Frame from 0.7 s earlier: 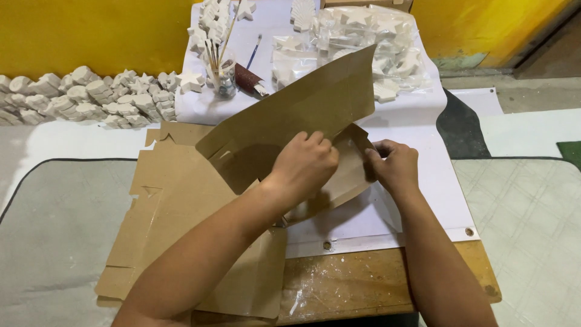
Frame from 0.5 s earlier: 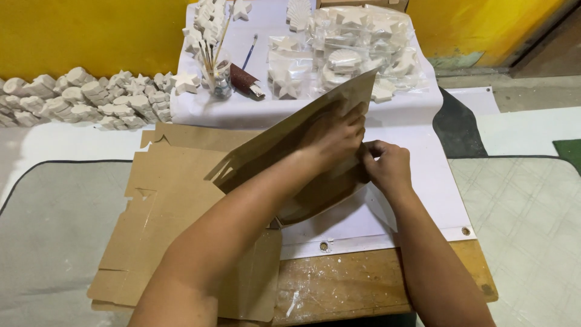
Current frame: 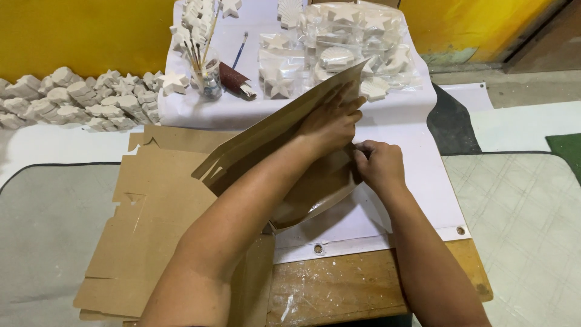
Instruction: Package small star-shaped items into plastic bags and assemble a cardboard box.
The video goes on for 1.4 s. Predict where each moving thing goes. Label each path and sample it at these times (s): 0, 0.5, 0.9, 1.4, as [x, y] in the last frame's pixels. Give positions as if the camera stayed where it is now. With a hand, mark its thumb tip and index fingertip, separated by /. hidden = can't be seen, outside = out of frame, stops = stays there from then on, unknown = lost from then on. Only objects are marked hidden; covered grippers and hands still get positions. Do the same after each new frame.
partly folded brown cardboard box: [292, 153] [295, 159] [297, 156] [308, 144]
left hand: [350, 120]/[343, 118] [355, 128]/[348, 125] [356, 140]/[351, 137] [357, 150]/[362, 133]
right hand: [358, 153]/[355, 147] [363, 155]/[358, 150] [363, 149]/[357, 141] [371, 142]/[369, 141]

